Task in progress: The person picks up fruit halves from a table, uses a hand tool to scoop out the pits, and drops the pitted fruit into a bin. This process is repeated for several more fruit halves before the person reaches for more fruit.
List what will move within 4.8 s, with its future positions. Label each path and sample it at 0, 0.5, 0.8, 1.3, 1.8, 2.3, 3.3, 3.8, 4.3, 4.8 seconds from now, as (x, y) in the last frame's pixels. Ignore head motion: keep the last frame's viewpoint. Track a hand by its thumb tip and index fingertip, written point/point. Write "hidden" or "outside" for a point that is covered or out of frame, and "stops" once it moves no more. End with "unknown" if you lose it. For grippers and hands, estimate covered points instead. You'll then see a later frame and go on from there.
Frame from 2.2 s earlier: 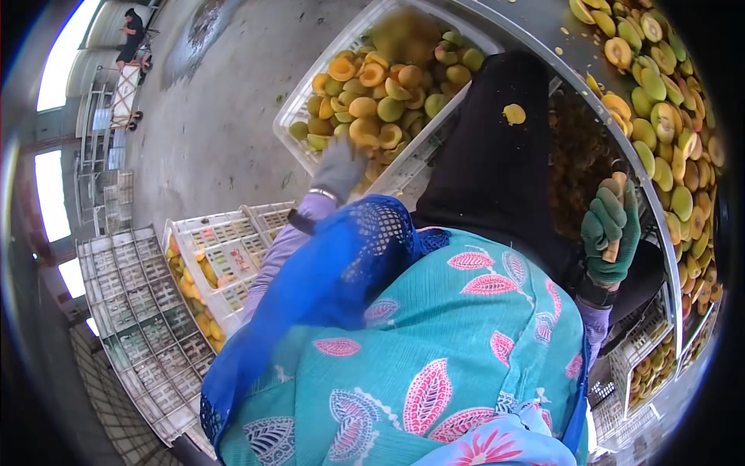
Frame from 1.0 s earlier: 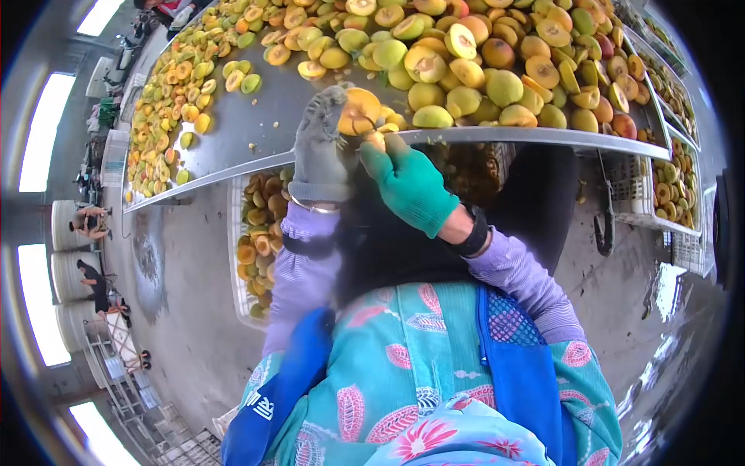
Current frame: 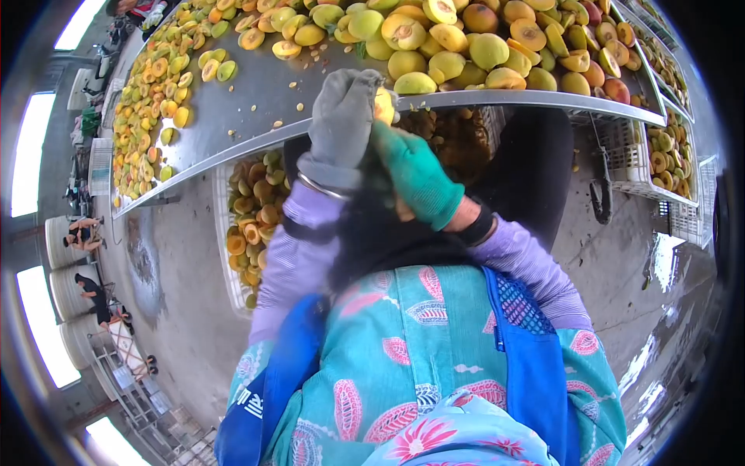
wooden-handled pitting tool: (390, 163) (388, 166) (400, 173) (424, 135) (376, 80) (394, 84) (390, 146) (397, 127) (368, 142) (386, 149)
orange peach half: (382, 106) (373, 128) hidden hidden hidden hidden hidden hidden hidden hidden
yellow-orange peach half: hidden hidden (356, 91) (356, 91) (360, 77) (365, 84) (380, 89) (401, 76) (373, 87) hidden
left hand: (371, 77)/(375, 85) (333, 113)/(345, 105) (274, 288)/(261, 287) (285, 117)/(275, 107) (348, 65)/(355, 58) (371, 74)/(365, 58) (378, 55)/(386, 61) (397, 54)/(405, 44) (349, 63)/(365, 59) (245, 92)/(239, 100)
right hand: (375, 123)/(368, 158) (396, 126)/(380, 162) (394, 133)/(384, 160) (421, 94)/(407, 122) (369, 78)/(372, 96) (388, 88)/(401, 101) (376, 95)/(363, 126) (385, 70)/(359, 95) (353, 95)/(357, 131) (379, 106)/(368, 137)

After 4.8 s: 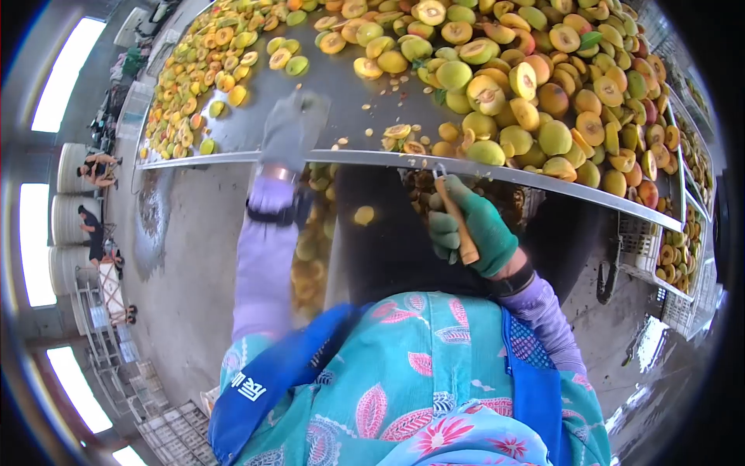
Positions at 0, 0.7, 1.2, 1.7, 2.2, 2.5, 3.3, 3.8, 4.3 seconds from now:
wooden-handled pitting tool: (453, 213) (437, 142) (443, 160) (436, 197) (428, 191) (460, 200) (450, 139) (445, 143) (461, 181)
yellow peach half: (368, 68) (424, 130) (438, 135) (444, 136) (411, 135) hidden hidden hidden hidden
golden peach half: hidden (401, 84) (401, 84) (401, 84) (401, 84) (401, 84) (447, 118) (449, 119) (450, 127)
left hand: (325, 106)/(316, 109) (413, 102)/(432, 108) (433, 113)/(440, 113) (449, 112)/(457, 115) (413, 136)/(423, 130) (325, 143)/(315, 136) (424, 84)/(450, 94) (435, 89)/(451, 97) (434, 96)/(456, 109)
right hand: (457, 172)/(441, 197) (430, 149)/(442, 156) (434, 154)/(423, 176) (438, 148)/(420, 173) (429, 152)/(426, 180) (459, 162)/(449, 185) (442, 143)/(448, 154) (432, 150)/(436, 155) (462, 143)/(456, 175)

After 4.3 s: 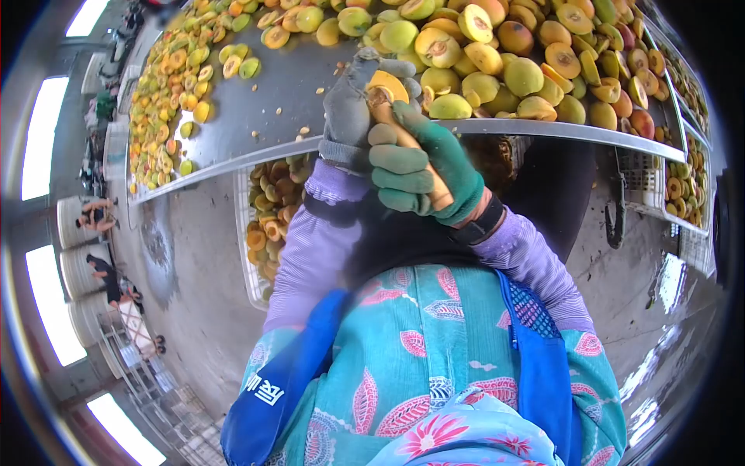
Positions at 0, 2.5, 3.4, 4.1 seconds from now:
wooden-handled pitting tool: (407, 144) hidden outside outside
heap of peach halves: hidden hidden outside (408, 5)
left hand: (362, 62)/(394, 69) (303, 173)/(299, 169) outside outside
right hand: (401, 103)/(396, 140) outside outside outside

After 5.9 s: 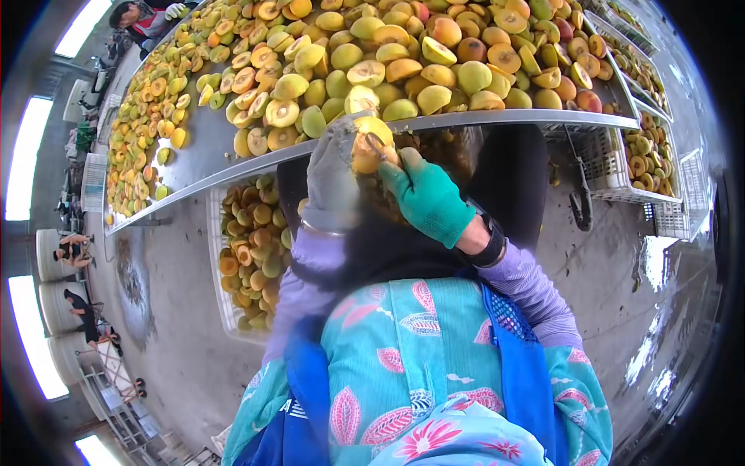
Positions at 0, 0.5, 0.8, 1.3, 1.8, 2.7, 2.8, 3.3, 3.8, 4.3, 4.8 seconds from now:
wooden-handled pitting tool: (390, 155) (382, 161) (386, 174) (371, 204) (374, 197) (334, 160) (344, 160) (348, 172) (371, 201) (401, 199) (329, 148)
yellow peach half: (370, 144) (376, 139) (389, 150) (381, 144) (257, 221) hidden hidden hidden hidden hidden hidden
pale yellow peach half: (282, 112) (282, 112) (282, 112) (282, 112) (282, 112) (315, 150) (323, 148) (344, 150) (361, 146) hidden hidden
left hand: (378, 144)/(370, 120) (352, 124)/(371, 117) (380, 122)/(396, 129) (369, 127)/(378, 121) (250, 197)/(243, 191) (317, 147)/(312, 128) (323, 142)/(323, 125) (327, 124)/(341, 128) (348, 110)/(370, 122) (253, 176)/(258, 177) (282, 130)/(284, 118)
right hand: (385, 169)/(400, 171) (373, 175)/(389, 174) (376, 180)/(382, 189) (364, 177)/(363, 212) (368, 164)/(363, 202) (330, 174)/(348, 169) (339, 172)/(355, 172) (338, 181)/(353, 179) (351, 159)/(348, 192) (393, 167)/(390, 185) (321, 165)/(337, 154)

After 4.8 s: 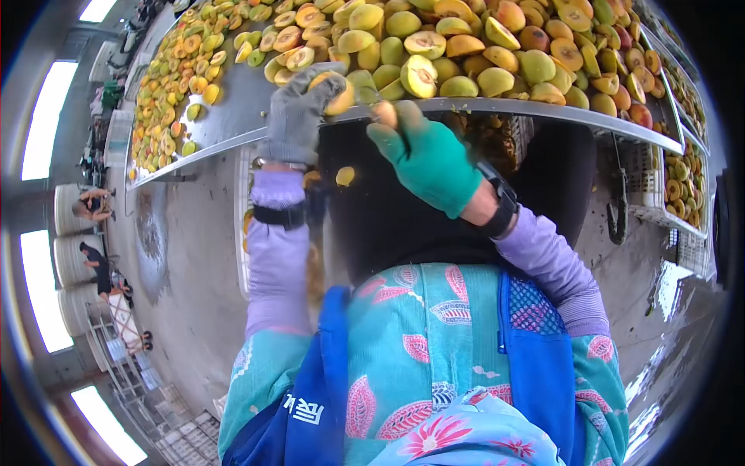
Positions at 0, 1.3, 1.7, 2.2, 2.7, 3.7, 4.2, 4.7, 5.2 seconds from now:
wooden-handled pitting tool: (385, 115) (411, 139) (418, 136) (455, 105) (426, 137) (433, 173) (446, 159) (413, 132) (410, 135)
orange peach half: (332, 93) (414, 117) (418, 116) (416, 110) (413, 118) (354, 136) hidden hidden hidden
yellow-orange peach half: (298, 102) (298, 102) (298, 102) (298, 102) (298, 102) (298, 102) (299, 105) (396, 114) (405, 111)
left hand: (331, 90)/(334, 78) (424, 96)/(428, 84) (426, 103)/(432, 99) (405, 115)/(412, 89) (399, 87)/(416, 84) (381, 121)/(372, 112) (306, 88)/(293, 76) (376, 84)/(394, 79) (398, 78)/(414, 87)
right hand: (376, 132)/(393, 123) (394, 136)/(390, 152) (402, 133)/(393, 151) (445, 102)/(435, 119) (414, 151)/(431, 152) (429, 138)/(426, 173) (438, 123)/(430, 151) (402, 145)/(421, 148) (398, 138)/(401, 146)

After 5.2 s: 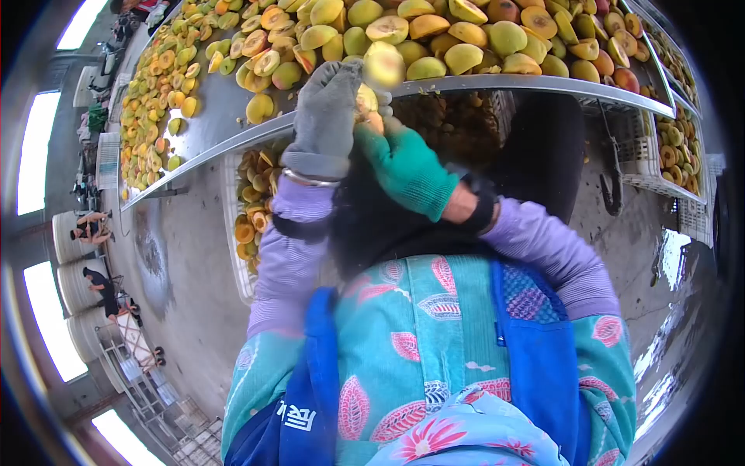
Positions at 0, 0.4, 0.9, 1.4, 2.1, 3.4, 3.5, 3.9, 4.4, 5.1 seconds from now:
wooden-handled pitting tool: (374, 123) (396, 145) (412, 148) (353, 117) (382, 162) (337, 102) (351, 99) (359, 109) (366, 107) (397, 96)
yellow-orange peach half: (365, 100) (375, 86) hidden hidden hidden hidden hidden hidden hidden hidden
golden peach half: (261, 108) (261, 108) (258, 101) (327, 108) (364, 101) hidden hidden hidden hidden hidden
green-skinned peach half: (286, 75) (286, 75) (286, 75) (286, 75) (286, 75) (315, 96) (320, 92) (332, 102) (354, 84) (326, 96)
left hand: (353, 68)/(372, 74) (359, 50)/(392, 62) (265, 104)/(252, 98) (318, 94)/(336, 78) (346, 72)/(380, 76) (282, 87)/(318, 72) (287, 84)/(322, 72) (330, 95)/(331, 79) (333, 71)/(337, 68) (358, 109)/(331, 72)
right hand: (359, 128)/(367, 136) (384, 96)/(373, 132) (398, 111)/(396, 142) (343, 133)/(367, 131) (363, 123)/(364, 163) (334, 117)/(356, 114) (347, 116)/(370, 117) (354, 123)/(373, 125) (353, 115)/(360, 122) (384, 106)/(391, 121)

